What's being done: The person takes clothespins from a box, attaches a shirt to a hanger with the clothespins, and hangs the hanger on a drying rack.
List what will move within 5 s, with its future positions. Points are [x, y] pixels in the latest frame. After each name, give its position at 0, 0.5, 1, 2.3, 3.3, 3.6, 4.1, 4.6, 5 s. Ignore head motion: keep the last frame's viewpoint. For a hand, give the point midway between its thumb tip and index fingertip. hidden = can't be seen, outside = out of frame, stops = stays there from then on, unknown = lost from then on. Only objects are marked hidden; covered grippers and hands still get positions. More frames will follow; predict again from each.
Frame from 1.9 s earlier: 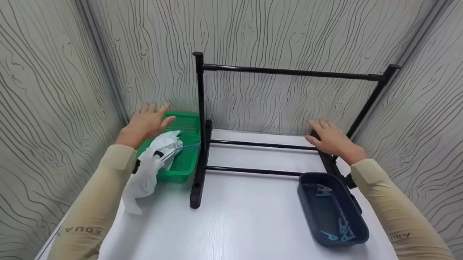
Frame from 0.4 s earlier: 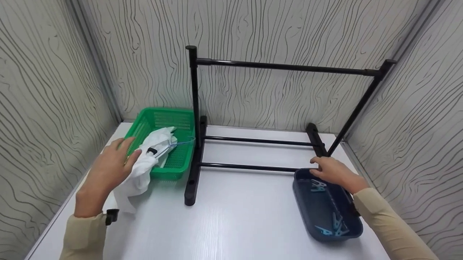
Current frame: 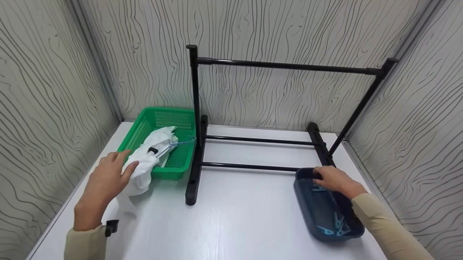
white T-shirt: [147, 159] [147, 159] [147, 159] [144, 160] [133, 156] [131, 157] [127, 156] [124, 156] [120, 159]
blue wire hanger: [173, 144] [173, 144] [173, 144] [171, 139] [158, 125] [158, 124] [159, 123] [161, 121] [163, 125]
light blue clothespin: [319, 189] hidden hidden hidden hidden hidden [320, 170] [321, 166] [320, 165]
left hand: [140, 163] [139, 175] [141, 182] [129, 173] [105, 155] [100, 154] [91, 152] [87, 150] [81, 149]
right hand: [318, 184] [319, 191] [316, 191] [319, 191] [321, 185] [321, 182] [323, 178] stops

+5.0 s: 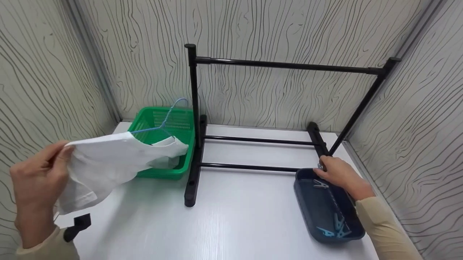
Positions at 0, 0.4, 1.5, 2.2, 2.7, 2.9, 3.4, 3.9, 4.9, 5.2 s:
white T-shirt: [116, 161] [116, 155] [139, 145] [162, 142] [177, 142] [185, 140] [201, 144] [217, 148] [227, 151] [229, 151]
blue wire hanger: [161, 126] [158, 116] [170, 101] [187, 97] [198, 97] [204, 96] [218, 99] [232, 104] [239, 107] [242, 107]
light blue clothespin: [320, 166] [320, 164] [319, 150] [317, 138] [319, 132] [315, 130] [309, 126] [310, 127] [301, 130] [301, 130]
left hand: [76, 151] [66, 147] [63, 138] [83, 132] [96, 128] [106, 129] [126, 130] [144, 133] [156, 135] [160, 136]
right hand: [323, 175] [323, 174] [323, 156] [327, 144] [331, 138] [327, 136] [320, 133] [321, 131] [311, 133] [312, 134]

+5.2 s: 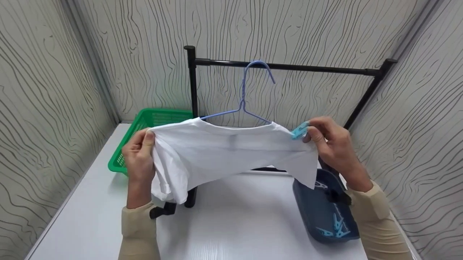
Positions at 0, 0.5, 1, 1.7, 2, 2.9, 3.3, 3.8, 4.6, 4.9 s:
white T-shirt: [229, 152] [233, 152] [235, 153] [233, 153] [233, 154] [237, 163] [238, 165] [237, 162] [231, 154] [231, 153]
blue wire hanger: [242, 108] [245, 109] [246, 109] [244, 109] [245, 111] [252, 118] [255, 121] [250, 118] [244, 111] [243, 109]
light blue clothespin: [300, 131] [302, 132] [298, 133] [296, 131] [295, 133] [297, 132] [296, 132] [290, 131] [281, 121] [278, 119]
left hand: [160, 137] [164, 137] [166, 138] [165, 139] [166, 141] [184, 159] [196, 164] [194, 161] [194, 155] [194, 154]
right hand: [311, 135] [312, 136] [309, 138] [308, 136] [306, 139] [304, 137] [304, 138] [305, 142] [319, 166] [323, 174]

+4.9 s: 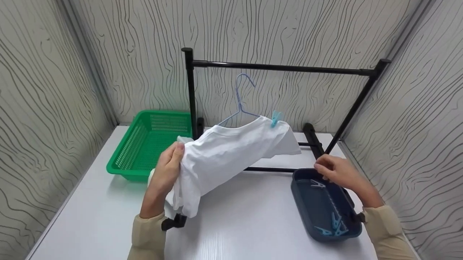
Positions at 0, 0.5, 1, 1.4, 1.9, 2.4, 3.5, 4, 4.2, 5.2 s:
white T-shirt: [229, 153] [228, 155] [229, 156] [229, 156] [229, 157] [230, 158] [233, 162] [233, 164] stops
blue wire hanger: [240, 110] [240, 112] [242, 113] [243, 113] [245, 115] [246, 117] [252, 121] [255, 124] [257, 126] [261, 129]
light blue clothespin: [276, 119] [275, 120] [275, 123] [276, 124] [278, 126] [280, 128] [283, 134] [286, 137] [287, 140] [290, 144]
light blue clothespin: [336, 221] [336, 221] [336, 221] [336, 221] [335, 225] [334, 224] [332, 206] [326, 191] [322, 184] [298, 143]
light blue clothespin: [341, 230] [341, 230] [341, 230] [341, 230] [341, 230] [341, 230] [328, 213] stops
left hand: [192, 154] [191, 155] [193, 155] [194, 155] [192, 158] [191, 159] [194, 160] [196, 163] [198, 163] [202, 164]
right hand: [320, 173] [326, 186] [330, 201] [334, 211] [334, 215] [333, 214] [331, 202] [327, 189] [325, 182] [305, 145]

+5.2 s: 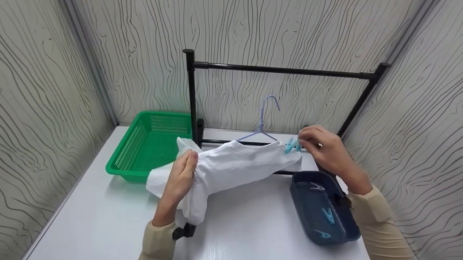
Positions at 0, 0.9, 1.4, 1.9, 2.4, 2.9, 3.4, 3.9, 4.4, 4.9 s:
blue wire hanger: [261, 131] [265, 132] [269, 129] [270, 131] [270, 134] [271, 138] [272, 140] [275, 143] [275, 144] [270, 133]
light blue clothespin: [290, 146] [290, 154] [294, 152] [298, 150] [297, 152] [297, 154] [298, 157] [301, 160] [300, 162] [298, 151]
light blue clothespin: [298, 145] [272, 136] [257, 136] [241, 140] [231, 147] [225, 152] [224, 154] [224, 155] [225, 156] [221, 151]
left hand: [202, 165] [205, 167] [208, 168] stops
right hand: [305, 148] [277, 138] [262, 139] [244, 141] [235, 149] [229, 153] [228, 155] [228, 158] [231, 158] [245, 154]

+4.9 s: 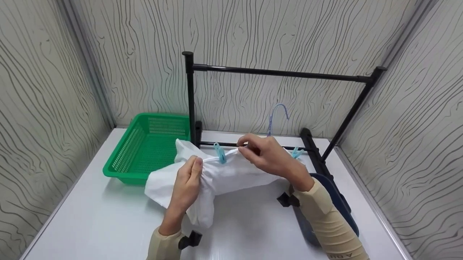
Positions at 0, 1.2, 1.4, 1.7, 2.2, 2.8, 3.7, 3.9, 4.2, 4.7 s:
white T-shirt: [228, 173] [225, 179] [224, 179] [219, 181] [216, 185] [225, 183] [233, 181] stops
blue wire hanger: [268, 135] [269, 133] [271, 131] [272, 128] [275, 124] [275, 119] [280, 114] [280, 114] [280, 115] [283, 114]
light blue clothespin: [296, 153] [284, 138] [281, 136] [276, 133] [273, 128] [267, 117] [268, 111] [268, 109] [268, 110] [271, 110]
light blue clothespin: [220, 153] [235, 160] [239, 159] [245, 159] [257, 161] [273, 161] [283, 161] [284, 162] [285, 163] [289, 159]
left hand: [207, 172] [228, 185] [228, 184] [216, 177] [192, 172] [150, 165] [118, 165] [115, 164] [114, 172] [113, 173]
right hand: [244, 156] [255, 153] [257, 151] [259, 150] [266, 148] [272, 143] [280, 142] [281, 142] [281, 143] [285, 141]

